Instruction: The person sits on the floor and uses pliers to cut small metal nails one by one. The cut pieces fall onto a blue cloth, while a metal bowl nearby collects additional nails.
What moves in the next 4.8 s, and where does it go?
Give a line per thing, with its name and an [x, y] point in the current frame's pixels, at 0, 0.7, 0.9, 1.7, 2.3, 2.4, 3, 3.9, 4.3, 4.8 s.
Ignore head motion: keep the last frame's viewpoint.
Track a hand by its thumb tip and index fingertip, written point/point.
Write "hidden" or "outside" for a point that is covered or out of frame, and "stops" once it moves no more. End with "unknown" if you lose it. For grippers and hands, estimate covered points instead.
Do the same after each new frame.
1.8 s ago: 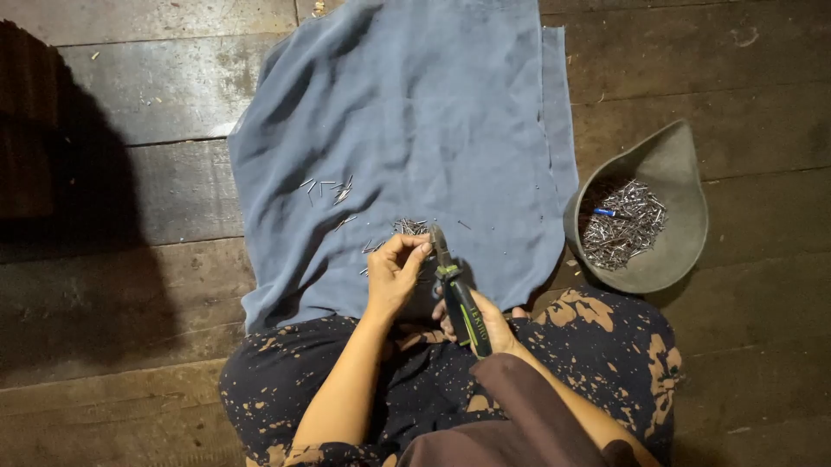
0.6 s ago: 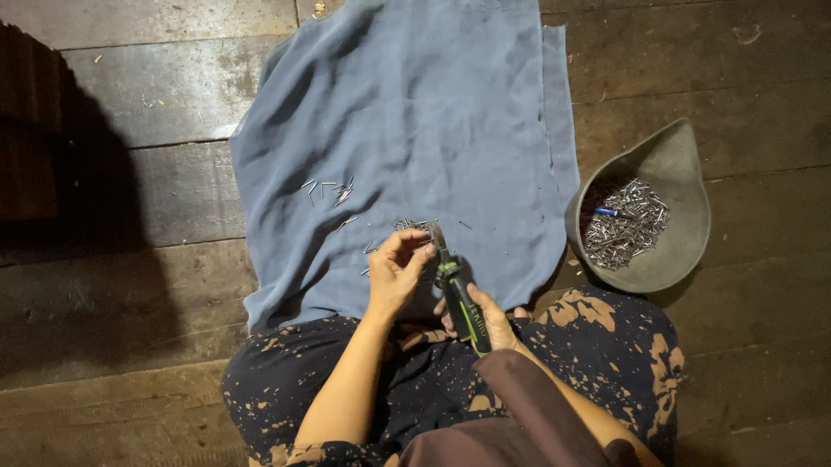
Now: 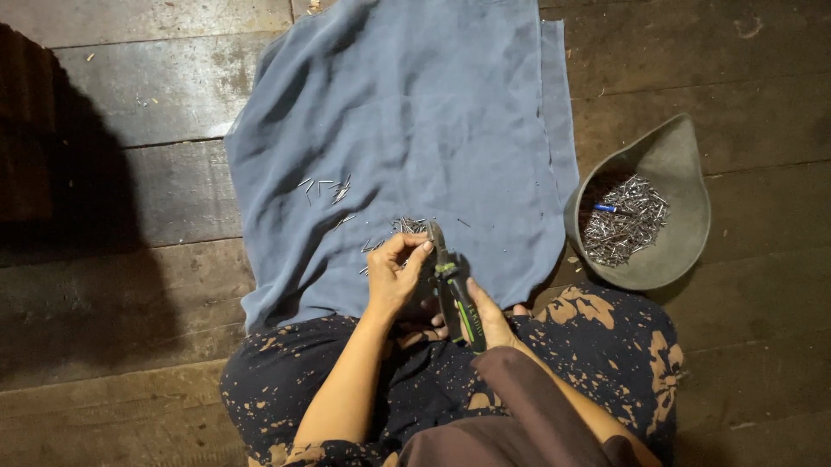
black and green cutting pliers: [453, 285] [448, 290] [448, 291] [471, 272] [467, 276] [460, 279] [454, 282] stops
small metal nail: hidden hidden hidden hidden [424, 229] [424, 229] [426, 238] [436, 238] stops
left hand: [431, 243]/[429, 244] [435, 247]/[435, 250] [434, 244]/[437, 247] [399, 245]/[398, 244] [420, 237]/[419, 226] [417, 234]/[413, 227] [429, 242]/[423, 235] [437, 244]/[433, 236] stops
right hand: [469, 275]/[446, 295] [429, 322]/[434, 318] [429, 325]/[431, 313] [453, 294]/[456, 284] [470, 294]/[461, 284] [463, 298]/[454, 279] [453, 289]/[456, 267] [475, 269]/[439, 284] [447, 291]/[440, 304] [431, 308]/[439, 307]

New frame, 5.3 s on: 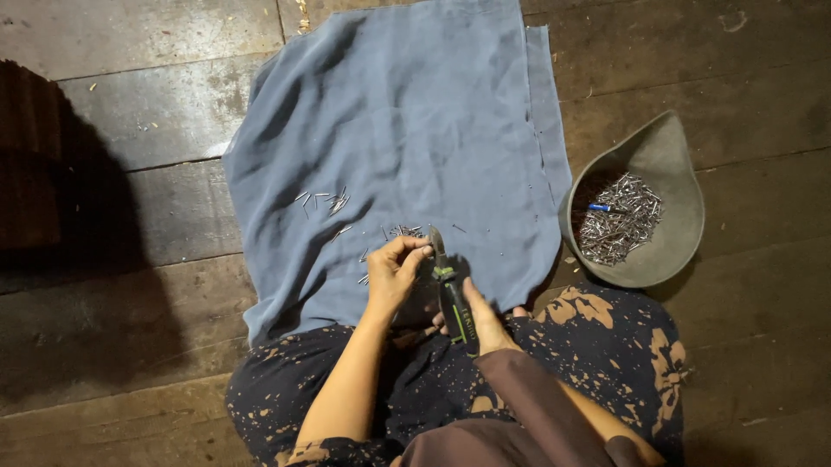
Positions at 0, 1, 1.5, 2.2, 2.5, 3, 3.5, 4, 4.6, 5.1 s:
right hand: [464, 270]/[436, 303] [469, 276]/[435, 292] [429, 306]/[436, 317] [433, 333]/[431, 319] [434, 324]/[431, 311] [456, 300]/[440, 292] [464, 277]/[438, 294] [443, 295]/[444, 311] [433, 318]/[440, 322] [434, 310]/[442, 310]

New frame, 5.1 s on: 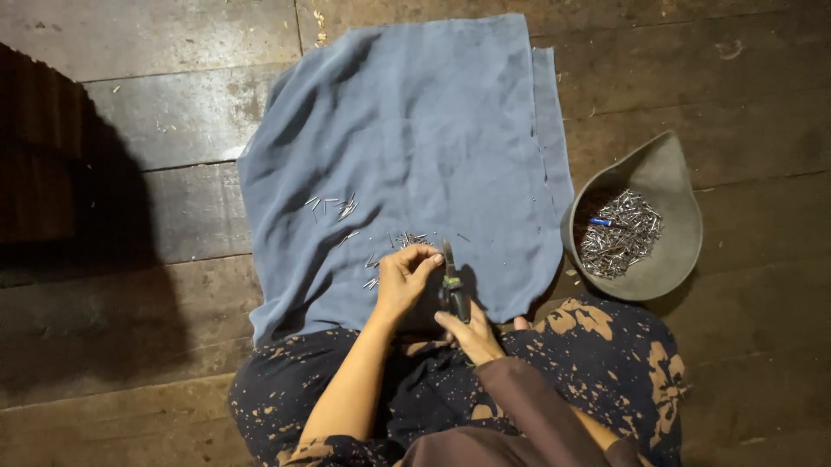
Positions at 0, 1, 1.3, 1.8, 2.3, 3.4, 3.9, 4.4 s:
left hand: [440, 257]/[440, 255] [431, 254]/[433, 261] [426, 250]/[430, 259] [436, 254]/[433, 249] [431, 250]/[431, 253] [435, 253]/[434, 256] [436, 253]/[436, 259] [359, 225]/[363, 228]
right hand: [437, 314]/[444, 315] [459, 298]/[456, 283] [467, 291]/[447, 298] [460, 298]/[442, 304] [465, 298]/[444, 308] [452, 288]/[437, 313] [432, 323]/[436, 325] [445, 307]/[447, 306]

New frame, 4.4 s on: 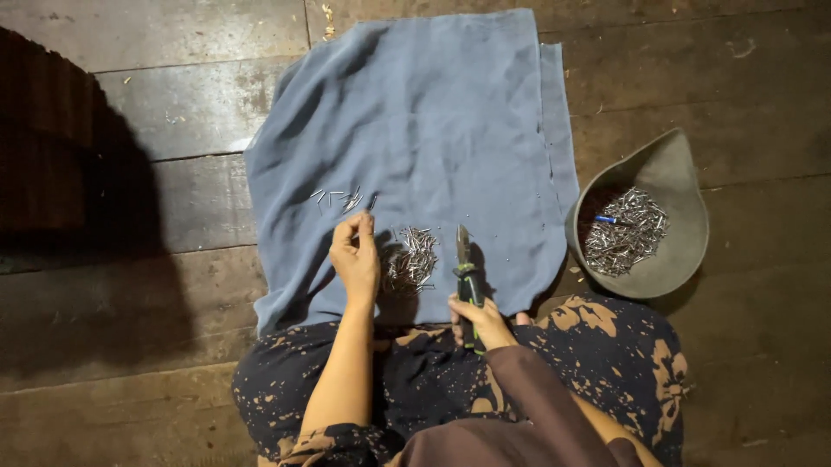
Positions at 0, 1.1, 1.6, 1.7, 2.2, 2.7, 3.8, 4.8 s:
black and green cutting pliers: [467, 282] [516, 282] [505, 280] [506, 279] [500, 284] [506, 284] [470, 288] [463, 326]
left hand: [365, 217]/[368, 221] [439, 313]/[432, 291] [439, 293]/[439, 278] [436, 275]/[432, 264] [422, 265]/[398, 239] [431, 281]/[440, 263] [405, 272]/[400, 260] [419, 289]/[404, 263]
right hand: [448, 301]/[450, 300] [495, 291]/[499, 297] [484, 291]/[489, 299] [484, 290]/[488, 297] [480, 291]/[483, 297] [485, 293]/[490, 300] [490, 297]/[476, 290] [458, 332]/[458, 321]

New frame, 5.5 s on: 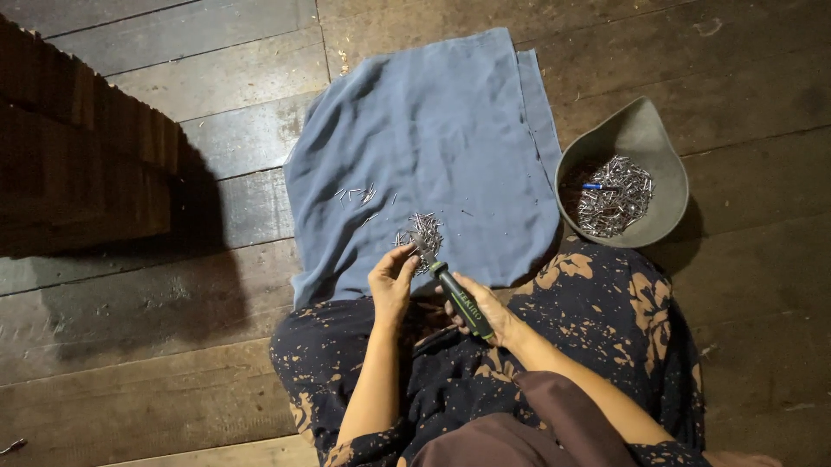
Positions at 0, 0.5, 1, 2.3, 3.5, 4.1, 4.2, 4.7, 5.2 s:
black and green cutting pliers: [449, 284] [447, 286] [446, 287] [445, 287] [445, 283] [452, 288] [450, 288] [449, 282] [461, 270]
left hand: [418, 257]/[413, 245] [414, 252]/[415, 248] [417, 254]/[420, 253] [425, 253]/[427, 248] [421, 246]/[425, 253] [431, 255]/[433, 255] [431, 255]/[433, 255] [428, 246]/[432, 249] [399, 242]/[397, 234]
right hand: [453, 274]/[441, 294] [449, 284]/[444, 293] [459, 270]/[435, 301] [450, 279]/[441, 319] [456, 273]/[433, 300] [434, 304]/[447, 314] [433, 309]/[446, 319] [437, 311]/[442, 307] [446, 294]/[454, 292]

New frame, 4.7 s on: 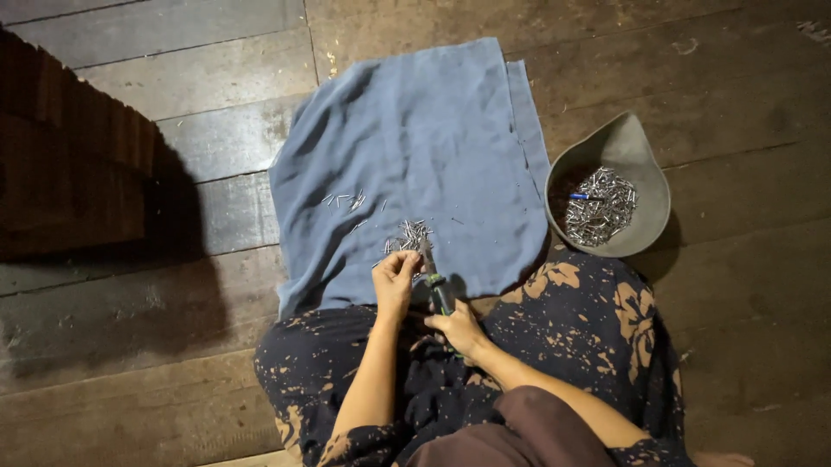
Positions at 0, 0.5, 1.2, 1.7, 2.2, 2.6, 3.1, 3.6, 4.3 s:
black and green cutting pliers: [438, 289] [450, 277] [450, 278] [445, 280] [433, 289] [433, 291] [441, 287] [438, 289] [430, 288]
left hand: [418, 253]/[422, 256] [386, 248]/[385, 240] [395, 263]/[397, 256] [401, 255]/[397, 242] [395, 252]/[386, 239] [401, 256]/[393, 241] [408, 256]/[400, 240] [409, 255]/[407, 247] [404, 253]/[405, 250]
right hand: [425, 318]/[430, 314] [435, 301]/[443, 299] [435, 303]/[443, 300] [450, 271]/[438, 292] [431, 304]/[437, 285] [433, 284]/[431, 289] [444, 276]/[428, 292] [440, 299]/[439, 296] [424, 300]/[431, 281]

